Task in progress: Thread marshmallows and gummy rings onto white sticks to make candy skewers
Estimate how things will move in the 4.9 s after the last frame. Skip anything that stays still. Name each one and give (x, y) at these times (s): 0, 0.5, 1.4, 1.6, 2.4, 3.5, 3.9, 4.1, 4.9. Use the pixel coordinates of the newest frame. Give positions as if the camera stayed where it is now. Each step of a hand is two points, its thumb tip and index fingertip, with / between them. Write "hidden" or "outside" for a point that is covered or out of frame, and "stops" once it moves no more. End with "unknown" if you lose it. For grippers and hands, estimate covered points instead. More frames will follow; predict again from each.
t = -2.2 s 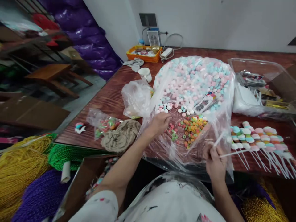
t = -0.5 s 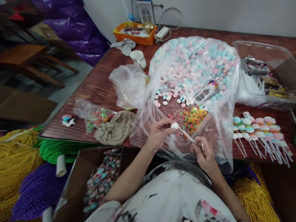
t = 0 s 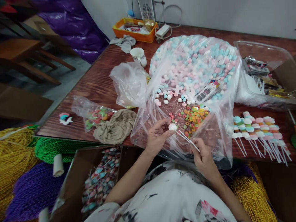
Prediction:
white stick: (187, 139) (186, 137) (186, 140) (186, 136) (201, 135) (187, 140) (184, 140) (188, 140) (194, 135)
white stick: (195, 147) (193, 148) (196, 154) (201, 153) hidden (191, 153) (193, 149) (199, 153) (212, 146)
pale pink marshmallow: (173, 127) (174, 126) (181, 130) (190, 140) (200, 134) (188, 141) (187, 141) (191, 142) (195, 137)
orange gummy ring: hidden hidden hidden hidden hidden (179, 133) (185, 139) (189, 140) (193, 134)
left hand: (175, 132)/(170, 121) (173, 131)/(175, 126) (179, 136)/(182, 133) (185, 145)/(192, 142) (184, 129)/(188, 131) (177, 135)/(178, 127) (184, 140)/(187, 138) (190, 141)/(192, 140) (165, 100)/(166, 100)
right hand: (193, 148)/(190, 148) (191, 149)/(186, 145) (189, 151)/(184, 148) (191, 149)/(187, 147) (203, 143)/(200, 140) (198, 154)/(190, 145) (194, 148)/(187, 143) (195, 147)/(190, 142) (197, 144)/(195, 149)

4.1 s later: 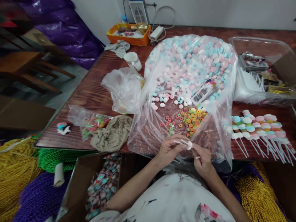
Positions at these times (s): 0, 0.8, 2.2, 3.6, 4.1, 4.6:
white stick: (186, 144) (192, 138) (190, 138) (185, 147) (183, 148) (178, 146)
white stick: (197, 157) (211, 149) (207, 152) (195, 165) (192, 167) (187, 164)
pale pink marshmallow: (189, 146) (194, 140) (192, 141) (189, 150) (185, 149) (181, 149)
pink and white marshmallow: hidden (161, 103) (158, 110) (172, 140) (171, 139) (167, 138)
orange gummy ring: (185, 144) (192, 137) (189, 138) (184, 147) (179, 147) (175, 145)
left hand: (186, 146)/(189, 145) (162, 103)/(163, 103) (160, 111)/(160, 110) (172, 145)/(173, 141) (169, 145)/(172, 144) (167, 144)/(163, 131)
right hand: (194, 151)/(187, 146) (195, 147)/(194, 152) (194, 148)/(192, 152) (197, 159)/(192, 158) (192, 160)/(187, 160) (186, 159)/(182, 161)

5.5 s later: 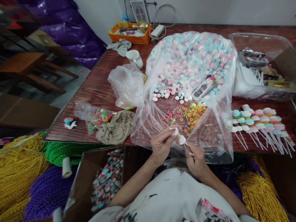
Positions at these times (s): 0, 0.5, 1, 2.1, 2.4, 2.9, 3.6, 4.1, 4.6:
white stick: (181, 139) (200, 130) (203, 128) (199, 131) (199, 130) (199, 131) (191, 135) (187, 134) (185, 134)
white stick: (191, 154) (212, 143) (217, 140) (210, 144) (211, 144) (210, 144) (199, 144) (193, 147) (193, 143)
pale pink marshmallow: (182, 140) (201, 132) (204, 131) (200, 132) (200, 132) (200, 132) (192, 135) (189, 136) (186, 135)
pink and white marshmallow: (175, 131) (198, 126) (201, 124) (196, 127) (196, 126) (195, 126) (186, 130) (182, 130) (179, 130)
orange gummy ring: (179, 137) (200, 130) hidden hidden hidden hidden hidden hidden hidden
left hand: (177, 137)/(177, 133) (175, 114)/(177, 109) (177, 112)/(179, 112) (182, 108)/(181, 110) (181, 105)/(182, 108) (180, 108)/(183, 108) (180, 126)/(179, 123) (174, 130)/(179, 129) (172, 125)/(172, 118)
right hand: (187, 149)/(180, 148) (202, 140)/(200, 144) (204, 136)/(203, 142) (201, 138)/(198, 139) (201, 138)/(199, 140) (201, 138)/(199, 139) (196, 142)/(193, 145) (195, 143)/(190, 144) (189, 141)/(186, 144)

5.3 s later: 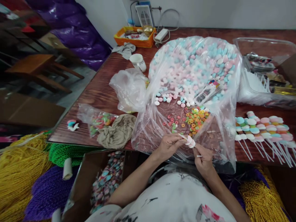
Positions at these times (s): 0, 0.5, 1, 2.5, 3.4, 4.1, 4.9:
white stick: (189, 141) (194, 140) (191, 142) (184, 145) (179, 144) (182, 140) hidden
white stick: (199, 156) (209, 152) (206, 155) (192, 160) (185, 159) (183, 158) outside
pale pink marshmallow: (191, 144) (195, 142) (193, 144) (187, 147) (181, 146) (186, 143) hidden
pink and white marshmallow: (188, 141) (192, 138) (189, 139) (181, 142) (176, 139) (179, 137) hidden
blue and white marshmallow: hidden hidden (163, 99) (168, 134) (169, 133) (170, 132) hidden
orange gummy ring: hidden hidden hidden (184, 145) (178, 143) (182, 140) hidden
yellow-orange gummy ring: (185, 139) (189, 136) (185, 137) (176, 140) (173, 136) (174, 135) hidden
left hand: (186, 142)/(189, 143) (163, 106)/(163, 106) (164, 102)/(166, 103) (172, 138)/(168, 131) (167, 139)/(173, 134) (169, 134)/(168, 122) (164, 132)/(167, 130)
right hand: (194, 149)/(189, 144) (196, 148)/(193, 147) (195, 149)/(191, 148) (192, 156)/(187, 154) (185, 154)/(182, 158) (194, 154)/(188, 153) (261, 148)/(251, 141)

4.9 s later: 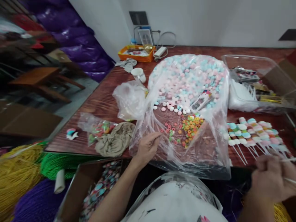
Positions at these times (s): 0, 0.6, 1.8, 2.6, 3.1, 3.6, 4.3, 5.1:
white stick: (288, 160) (197, 139) (180, 146) (179, 146) (181, 147) (177, 147) (179, 149) (193, 140)
white stick: (290, 181) (212, 151) (186, 160) (184, 159) (181, 158) (186, 159) (187, 159) (204, 150)
white marshmallow: hidden (163, 108) (170, 138) (170, 136) (173, 135) (173, 135) (176, 136) (194, 141)
left hand: (160, 138)/(164, 136) (164, 107)/(164, 109) (171, 138)/(170, 137) (172, 139)/(172, 133) (174, 139)/(173, 135) (173, 141)/(177, 138) (174, 150)/(182, 142) (180, 128)/(181, 129)
right hand: (250, 150)/(242, 144) (200, 148)/(195, 147) (194, 162)/(184, 149) (194, 162)/(184, 149) (193, 162)/(184, 149) (183, 159)/(176, 153) (184, 159)/(177, 153) (197, 152)/(193, 150)

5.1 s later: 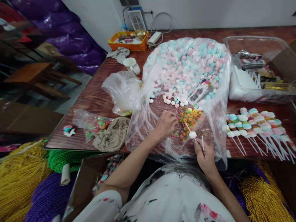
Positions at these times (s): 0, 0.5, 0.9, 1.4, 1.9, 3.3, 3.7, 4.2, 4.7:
white stick: (191, 134) (189, 136) (182, 139) (181, 139) (180, 140) (183, 141) (186, 139) (185, 139) (179, 143)
white stick: (203, 143) (197, 147) (191, 154) (186, 153) (186, 156) (198, 156) (201, 152) (201, 150) (188, 159)
white marshmallow: (192, 134) (190, 137) (185, 140) (182, 140) (181, 141) (189, 145) (189, 143) (189, 142) (184, 147)
white marshmallow: hidden hidden hidden hidden hidden hidden (168, 101) (170, 111) (167, 134)
red-orange gummy ring: hidden (178, 123) (171, 128) (173, 133) (173, 134) (185, 142) (187, 141) (187, 140) (181, 145)
left hand: (178, 121)/(179, 123) (179, 125)/(179, 123) (172, 132)/(168, 126) (172, 136)/(173, 132) (173, 135)/(174, 134) (188, 148)/(190, 146) (172, 103)/(169, 100) (173, 113)/(173, 110) (169, 137)/(166, 132)
right hand: (196, 145)/(192, 143) (196, 147)/(191, 143) (192, 150)/(186, 146) (193, 153)/(185, 146) (188, 150)/(183, 146) (190, 150)/(187, 153) (190, 148)/(190, 155) (191, 147)/(191, 154) (189, 153)/(184, 155)

